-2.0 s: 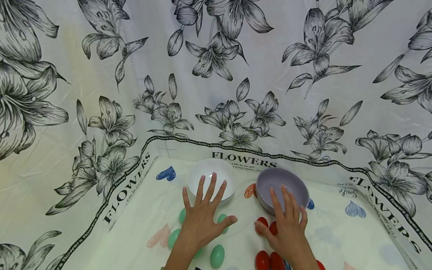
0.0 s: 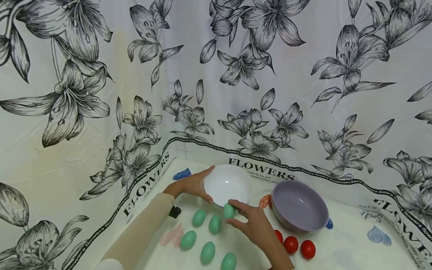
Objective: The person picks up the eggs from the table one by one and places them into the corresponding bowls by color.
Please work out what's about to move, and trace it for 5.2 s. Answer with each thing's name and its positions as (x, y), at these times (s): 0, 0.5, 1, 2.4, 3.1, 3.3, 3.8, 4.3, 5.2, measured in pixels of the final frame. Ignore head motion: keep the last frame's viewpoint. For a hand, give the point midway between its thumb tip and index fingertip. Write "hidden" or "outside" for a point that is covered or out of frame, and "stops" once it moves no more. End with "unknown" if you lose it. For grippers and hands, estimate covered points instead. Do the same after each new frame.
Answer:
green egg: (229, 211) (226, 183) (220, 182) (227, 198) stops
green egg: (229, 262) (229, 262) (229, 262) (229, 262) (225, 257) (230, 238) (236, 194) (234, 185) (226, 184)
right hand: (223, 212) (220, 183) (215, 183) unknown

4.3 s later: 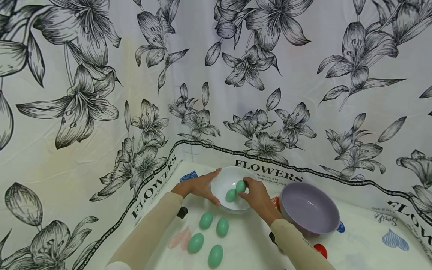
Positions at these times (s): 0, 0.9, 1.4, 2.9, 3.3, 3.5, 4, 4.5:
green egg: (215, 256) (215, 256) (215, 256) hidden hidden (222, 230) (236, 183) (227, 190)
right hand: (235, 188) (227, 187) (228, 182) unknown

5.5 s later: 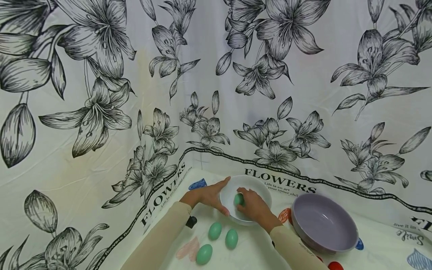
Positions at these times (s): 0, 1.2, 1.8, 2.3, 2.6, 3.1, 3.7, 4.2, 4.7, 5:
green egg: (232, 238) (232, 238) (231, 238) (230, 223) (241, 201) (248, 185) (246, 190) (246, 195) stops
right hand: (233, 199) (226, 238) (224, 241) (224, 224) (236, 202) (242, 186) (241, 192) (240, 196) (240, 192) (233, 186)

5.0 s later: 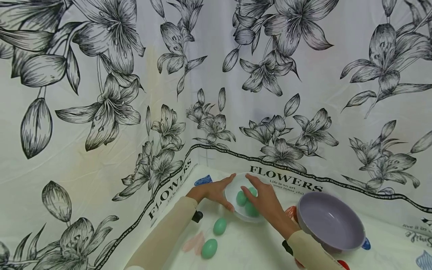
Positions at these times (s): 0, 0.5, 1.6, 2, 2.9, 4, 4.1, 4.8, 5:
green egg: (220, 226) (220, 226) (220, 226) (229, 225) (238, 193) stops
right hand: (239, 183) (216, 217) (214, 227) (222, 226) (232, 194) (231, 195) (231, 195) (231, 187) (229, 187)

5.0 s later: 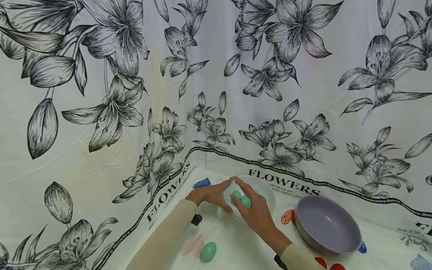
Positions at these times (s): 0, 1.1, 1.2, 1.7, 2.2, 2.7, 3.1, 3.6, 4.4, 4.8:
green egg: (208, 251) (207, 251) (207, 251) (213, 234) (243, 192) (240, 204) (240, 208) stops
right hand: (229, 189) (199, 253) (198, 253) (205, 234) (236, 194) (232, 207) (232, 211) (232, 212) (314, 202) (348, 224)

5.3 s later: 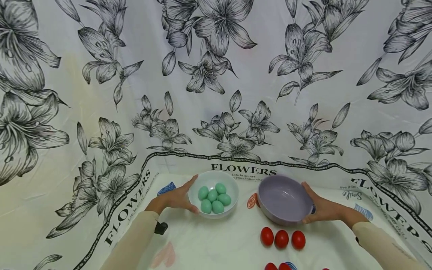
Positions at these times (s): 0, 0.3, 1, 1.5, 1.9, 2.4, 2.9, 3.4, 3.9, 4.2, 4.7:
red egg: (267, 236) (267, 236) (267, 236) (267, 235) (267, 234) (268, 233) (273, 194) (273, 191) (274, 195) stops
left hand: (192, 193) (192, 192) (264, 229) (267, 238) (269, 238) (268, 236) (273, 197) (270, 195) stops

